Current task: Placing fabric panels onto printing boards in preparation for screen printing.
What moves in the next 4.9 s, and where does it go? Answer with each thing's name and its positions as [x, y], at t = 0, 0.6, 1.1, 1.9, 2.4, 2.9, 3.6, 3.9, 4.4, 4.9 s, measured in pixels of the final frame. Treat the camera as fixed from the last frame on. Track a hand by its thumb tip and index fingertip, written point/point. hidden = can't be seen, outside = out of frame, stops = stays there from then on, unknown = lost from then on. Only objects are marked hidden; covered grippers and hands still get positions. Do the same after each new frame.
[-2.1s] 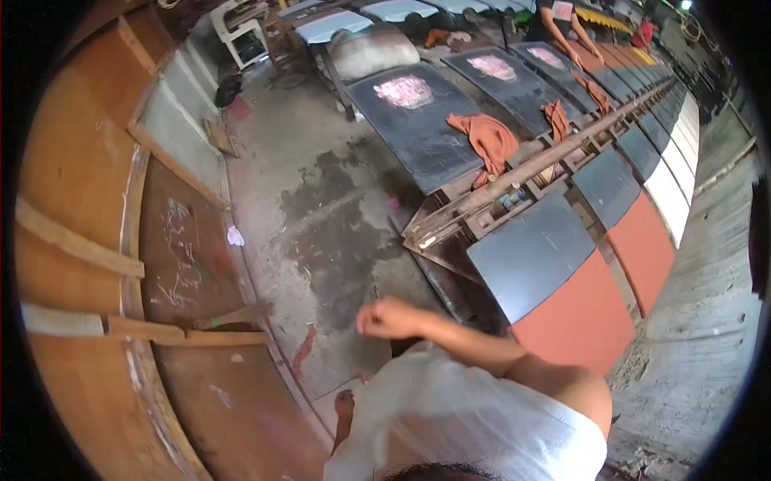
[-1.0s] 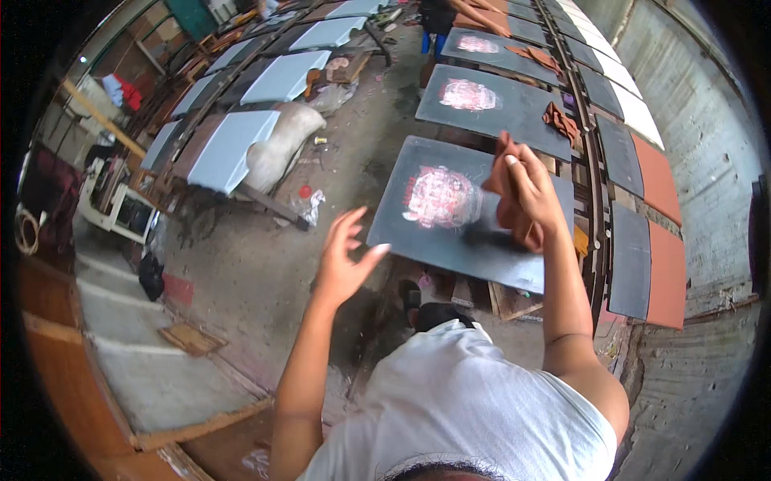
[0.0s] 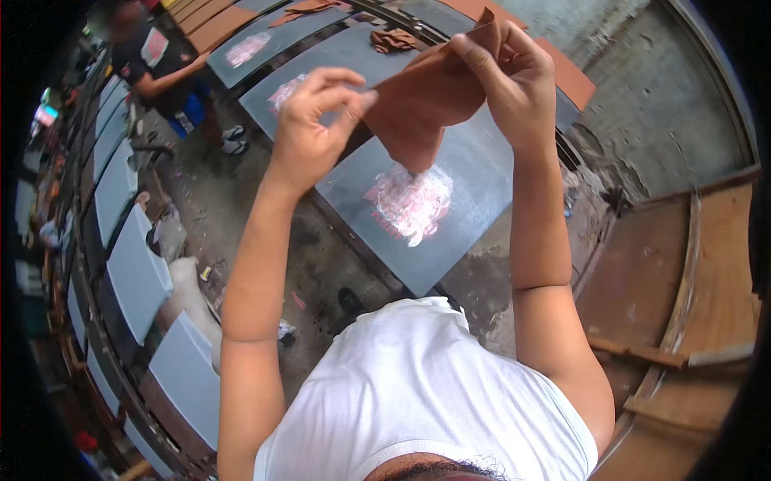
rust-brown fabric panel: [424, 102] [406, 175] [474, 109] [515, 120] [515, 78] [482, 129] [455, 153] [438, 171] [415, 194] [409, 202]
left hand: [373, 99]/[363, 105] [370, 103]/[355, 105] [421, 5]/[419, 17] [439, 101]/[440, 100] [464, 2]/[470, 9] [410, 101]/[410, 101] [368, 133]/[369, 136] [342, 151]/[341, 153] [310, 177]/[312, 180] [305, 185]/[301, 190]
right hand: [459, 42]/[460, 48] [526, 114]/[527, 96] [561, 161]/[562, 163] [615, 101]/[624, 108] [610, 115]/[610, 114] [525, 199]/[527, 202] [488, 254]/[488, 258] [468, 274]/[466, 278] [441, 308]/[440, 310] [439, 320]/[438, 321]

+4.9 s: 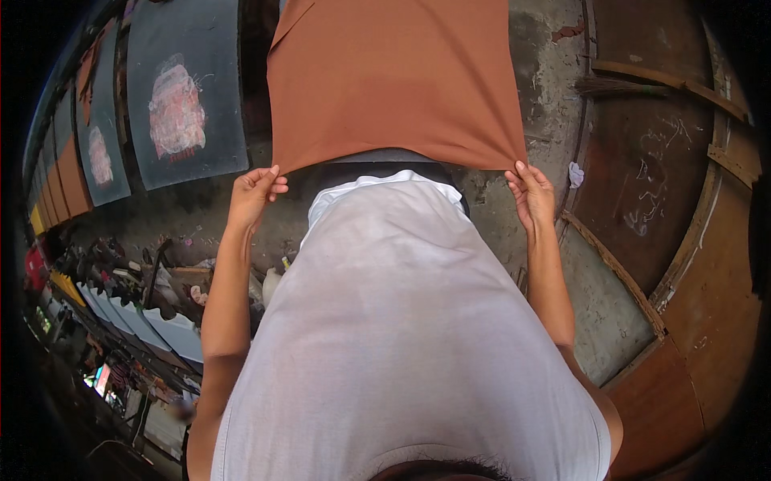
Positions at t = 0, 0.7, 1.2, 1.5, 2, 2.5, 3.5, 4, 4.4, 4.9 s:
rust-brown fabric panel: [393, 75] [395, 87] [393, 89] [391, 91] [391, 72] [394, 70] [390, 60] [389, 66] stops
left hand: [277, 168]/[280, 173] [278, 184]/[281, 186] [281, 181]/[283, 184] [339, 170]/[336, 139] [293, 114]/[276, 103] outside/[282, 18] [259, 3]/[266, 7] outside/[286, 6] [262, 39]/[286, 50] [274, 49]/[284, 73]
right hand: [521, 165]/[519, 165] [517, 178]/[518, 179] [508, 176]/[510, 176] [489, 176]/[485, 177] [527, 98]/[523, 98] [502, 15]/[492, 18] [530, 2]/[529, 7] [505, 2]/[500, 6] [511, 31]/[496, 42] [509, 56]/[491, 65]

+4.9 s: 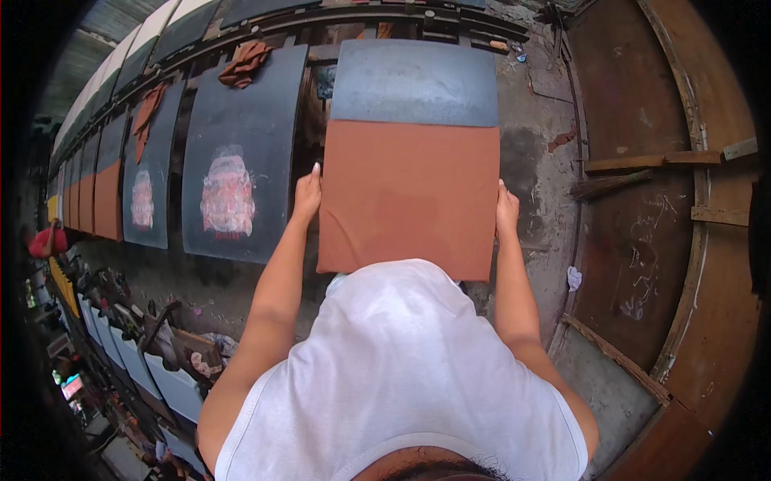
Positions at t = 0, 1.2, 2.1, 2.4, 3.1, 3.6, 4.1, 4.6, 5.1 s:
left hand: [316, 165]/[321, 186] [309, 236]/[325, 252] [372, 278]/[370, 272] [373, 285]/[371, 283] [310, 264]/[327, 262] [316, 262]/[320, 262] [316, 255]/[315, 257] [314, 226]/[319, 230] [316, 195]/[328, 201]
right hand: [502, 182]/[488, 191] [496, 249]/[479, 258] [441, 283]/[443, 279] [443, 289]/[443, 286] [502, 276]/[487, 276] [492, 277]/[488, 277] [496, 265]/[492, 267] [498, 246]/[487, 252] [496, 206]/[483, 213]

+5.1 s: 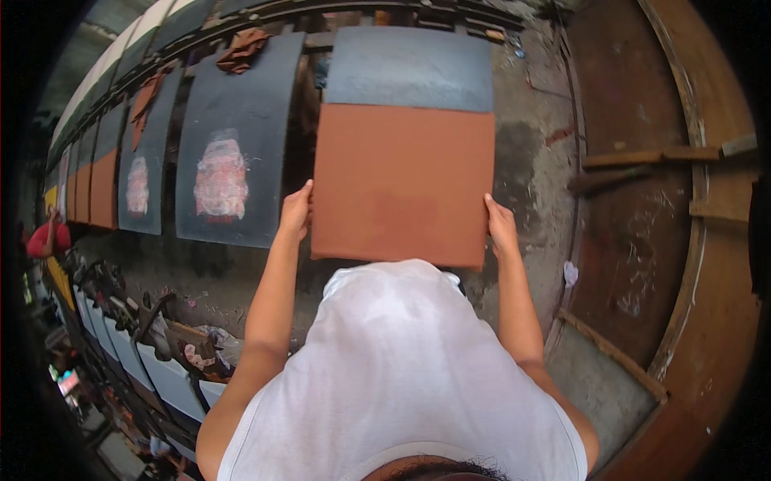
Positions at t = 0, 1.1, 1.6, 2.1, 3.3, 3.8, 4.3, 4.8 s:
rust-brown fabric panel: [404, 184] [403, 175] [394, 173] [392, 165] [398, 176] [391, 185] [301, 173] [301, 173]
rust-brown fabric panel with white sticker: [243, 49] [243, 49] [243, 49] [243, 49] [243, 49] [243, 49] [243, 49] [228, 56]
left hand: [311, 179]/[322, 186] [320, 114]/[329, 121] [325, 110]/[334, 115] [324, 107]/[326, 113] [316, 153]/[339, 163] [320, 153]/[338, 160] [319, 258]/[321, 260] [194, 249]/[201, 245]
right hand: [492, 194]/[479, 200] [496, 124]/[487, 124] [499, 123]/[492, 124] [501, 126]/[494, 127] [505, 189]/[485, 192] [515, 204]/[501, 214] [282, 70]/[284, 63] [236, 50]/[238, 42]

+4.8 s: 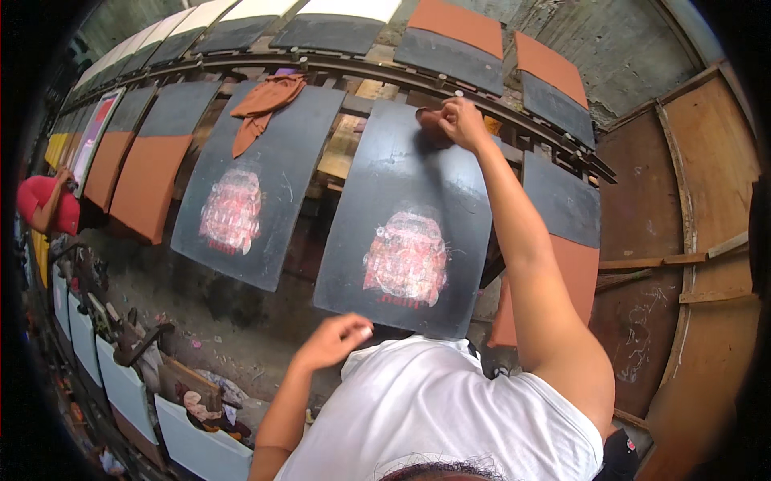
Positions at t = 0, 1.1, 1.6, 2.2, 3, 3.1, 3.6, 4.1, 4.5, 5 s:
rust-brown fabric panel with white sticker: [436, 125] [464, 182] [486, 177] [492, 138] [425, 195] [434, 191] [392, 257] [373, 263] [387, 223] [458, 92]
left hand: [367, 332]/[368, 328] [475, 110]/[447, 129] [452, 158]/[449, 150] [428, 57]/[400, 70] [428, 164]/[441, 170] [435, 163]/[446, 162] [347, 214]/[382, 197] [316, 214]/[351, 207] [336, 146]/[356, 139] [359, 34]/[366, 35]
right hand: [442, 123]/[443, 115] [489, 187]/[485, 162] [531, 154]/[527, 165] [547, 147]/[559, 154] [437, 231]/[441, 216] [431, 248]/[417, 243] [386, 307]/[395, 300] [389, 295]/[398, 276] [463, 252]/[456, 248] [554, 118]/[551, 114]

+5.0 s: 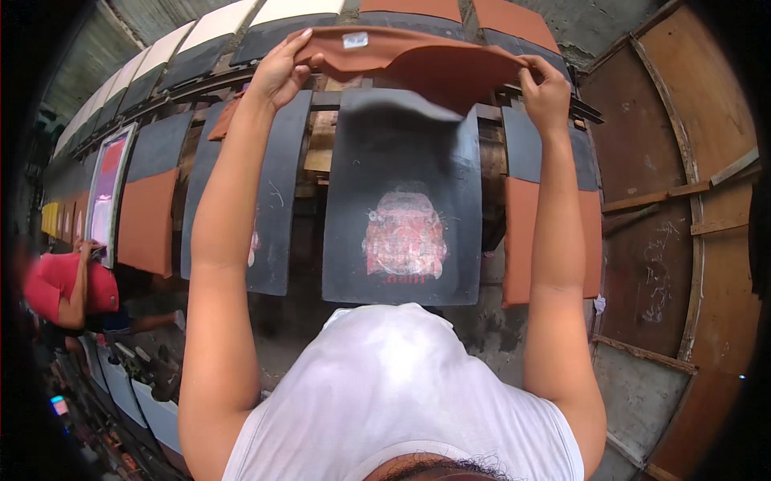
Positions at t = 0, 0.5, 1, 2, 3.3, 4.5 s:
rust-brown fabric panel with white sticker: [416, 66] [406, 138] [407, 185] [409, 208] [400, 236] [405, 241]
left hand: [307, 35]/[315, 34] [329, 163]/[332, 161] [329, 219]/[328, 218] [315, 253]/[317, 249] [308, 288]/[313, 289] [312, 292]/[317, 290]
right hand: [521, 71]/[518, 67] [477, 182]/[478, 175] [475, 245]/[474, 238] [483, 260]/[481, 258] [483, 289]/[486, 288] [476, 294]/[465, 299]

